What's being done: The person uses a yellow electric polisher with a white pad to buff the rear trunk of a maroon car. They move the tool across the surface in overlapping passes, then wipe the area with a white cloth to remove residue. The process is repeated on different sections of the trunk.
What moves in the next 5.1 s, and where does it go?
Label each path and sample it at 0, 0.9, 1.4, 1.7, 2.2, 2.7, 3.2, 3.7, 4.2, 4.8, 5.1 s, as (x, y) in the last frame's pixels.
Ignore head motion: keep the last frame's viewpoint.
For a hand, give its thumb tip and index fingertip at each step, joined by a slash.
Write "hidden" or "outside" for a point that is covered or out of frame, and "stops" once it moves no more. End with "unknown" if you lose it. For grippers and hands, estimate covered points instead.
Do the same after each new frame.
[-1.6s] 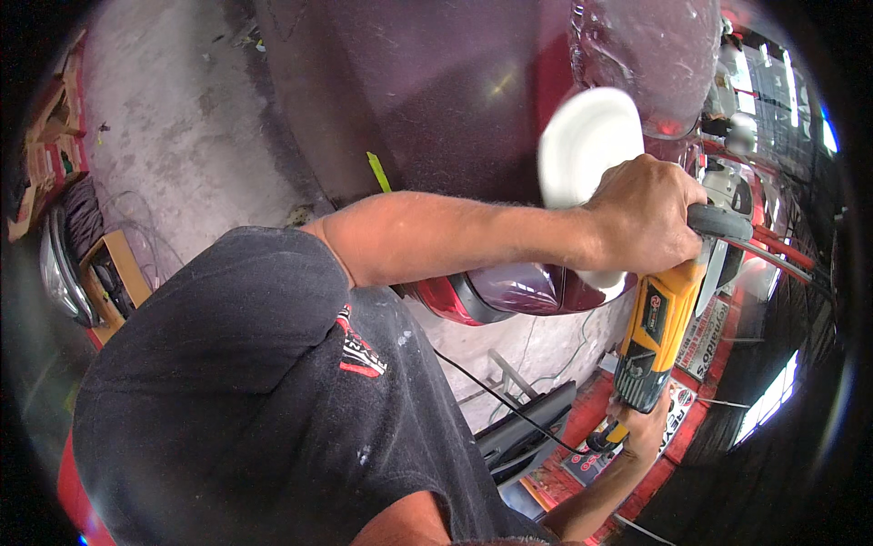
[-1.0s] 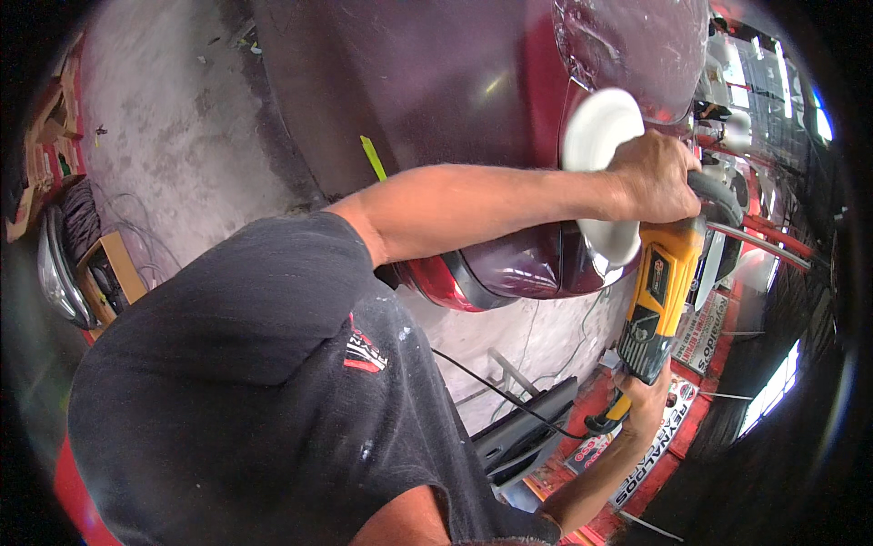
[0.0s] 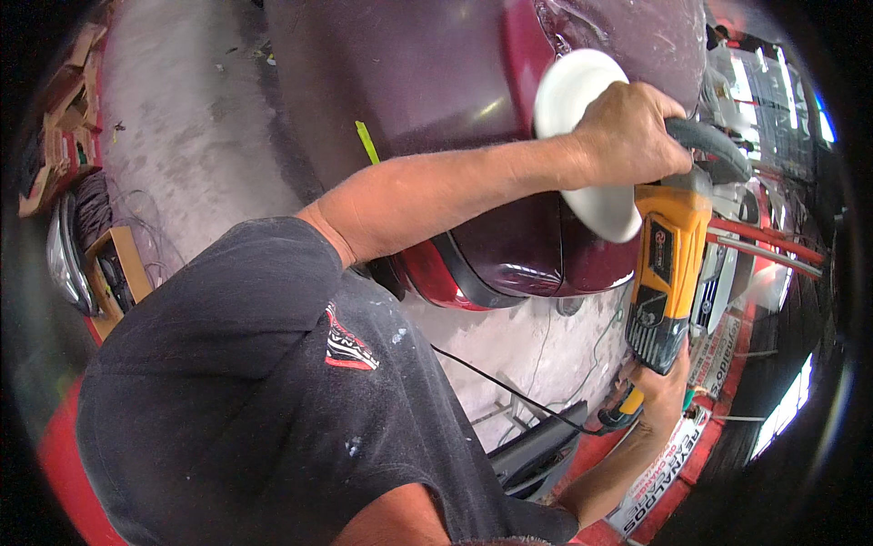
yellow electric polisher with white pad: (670, 227) (680, 186) (688, 204) (683, 191) (681, 191) (680, 184) (674, 208) (675, 250) (679, 177) (689, 195) (681, 175)
left hand: (681, 160)/(675, 146) (690, 141)/(674, 119) (697, 168)/(690, 148) (689, 147)/(681, 123) (688, 154)/(674, 131) (665, 139)/(659, 113) (661, 176)/(661, 150) (671, 232)/(676, 218) (674, 133)/(680, 117) (688, 157)/(689, 149) (675, 130)/(681, 117)
right hand: (637, 370)/(654, 324) (691, 284)/(692, 240) (695, 299)/(698, 257) (695, 290)/(698, 246) (697, 294)/(699, 246) (702, 288)/(704, 238) (687, 297)/(693, 252) (677, 334)/(690, 282) (690, 279)/(690, 233) (694, 288)/(696, 249) (695, 275)/(696, 229)

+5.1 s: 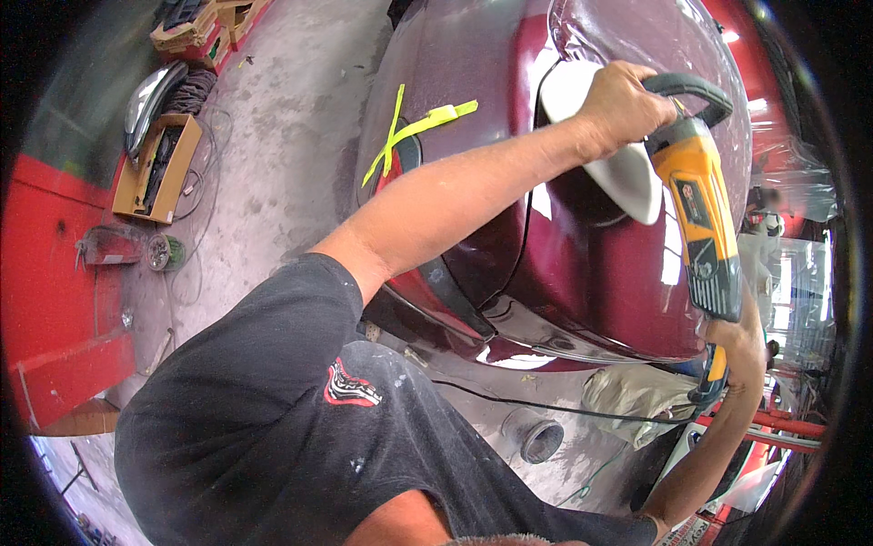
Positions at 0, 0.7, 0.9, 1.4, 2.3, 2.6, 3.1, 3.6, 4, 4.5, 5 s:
yellow electric polisher with white pad: (689, 177) (699, 287) (695, 275) (688, 211) (671, 214) (659, 151) (666, 182) (661, 121) (674, 245) (669, 149) (677, 262)
left hand: (671, 113)/(678, 107) (682, 229)/(691, 214) (662, 219)/(669, 206) (637, 143)/(639, 134) (604, 130)/(601, 130) (595, 83)/(596, 80) (597, 111)/(599, 108) (604, 50)/(611, 47) (610, 151)/(609, 146) (614, 74)/(612, 72) (627, 173)/(629, 166)
right hand: (713, 328)/(715, 278) (693, 439)/(724, 378) (689, 436)/(724, 369) (692, 425)/(734, 339) (615, 444)/(700, 376) (626, 381)/(709, 307) (596, 414)/(699, 346) (638, 331)/(723, 258) (584, 469)/(691, 405) (634, 351)/(711, 292) (597, 470)/(684, 407)

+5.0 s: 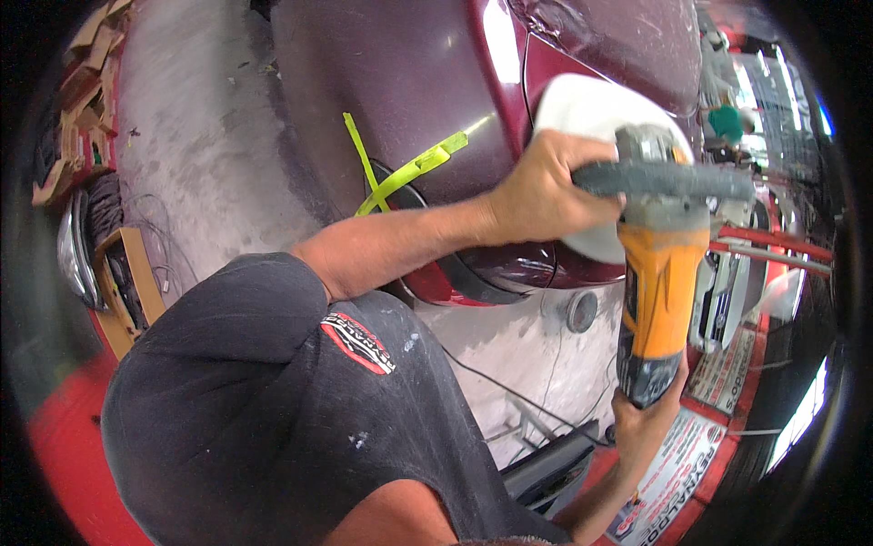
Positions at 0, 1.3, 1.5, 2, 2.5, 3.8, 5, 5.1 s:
yellow electric polisher with white pad: (662, 254) (652, 255) (635, 203) (633, 181) (687, 219) (664, 149) (678, 169) (668, 157)
left hand: (616, 205)/(616, 192) (641, 259)/(644, 247) (613, 189)/(621, 165) (614, 162)/(630, 141) (693, 209)/(691, 199) (662, 115)/(655, 93) (695, 148)/(683, 128) (663, 116)/(656, 97)
right hand: (628, 395)/(679, 340) (652, 341)/(674, 289) (654, 313)/(663, 252) (654, 285)/(658, 235) (683, 290)/(696, 256) (689, 232)/(685, 192) (686, 243)/(684, 208) (678, 234)/(677, 196)

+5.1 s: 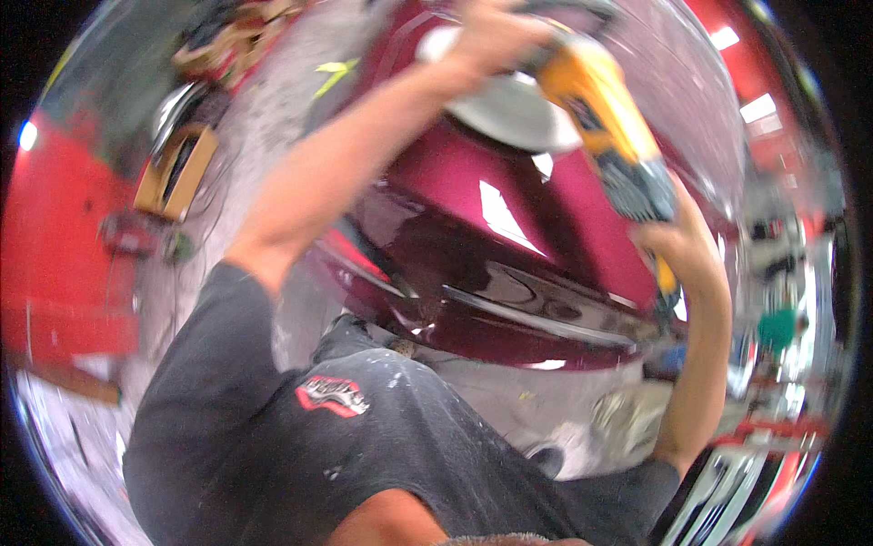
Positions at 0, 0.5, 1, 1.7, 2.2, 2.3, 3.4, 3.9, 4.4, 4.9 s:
yellow electric polisher with white pad: (580, 85) (599, 142) (694, 264) (449, 169) (510, 217) (550, 232) (378, 209) (497, 299) (598, 354) (337, 188)
left hand: (547, 30)/(549, 27) (551, 37)/(533, 42) (711, 189)/(698, 191) (378, 63)/(366, 67) (485, 80)/(470, 83) (548, 101)/(525, 101) (303, 86)/(287, 100) (497, 188)/(481, 187) (656, 299)/(655, 283) (273, 81)/(268, 90)
right hand: (640, 235)/(636, 181) (612, 290)/(631, 221) (651, 370)/(674, 331) (453, 347)/(516, 266) (449, 384)/(528, 319) (475, 383)/(552, 327) (359, 386)/(440, 315) (397, 413)/(484, 381) (469, 441)/(532, 423) (333, 360)/(412, 292)

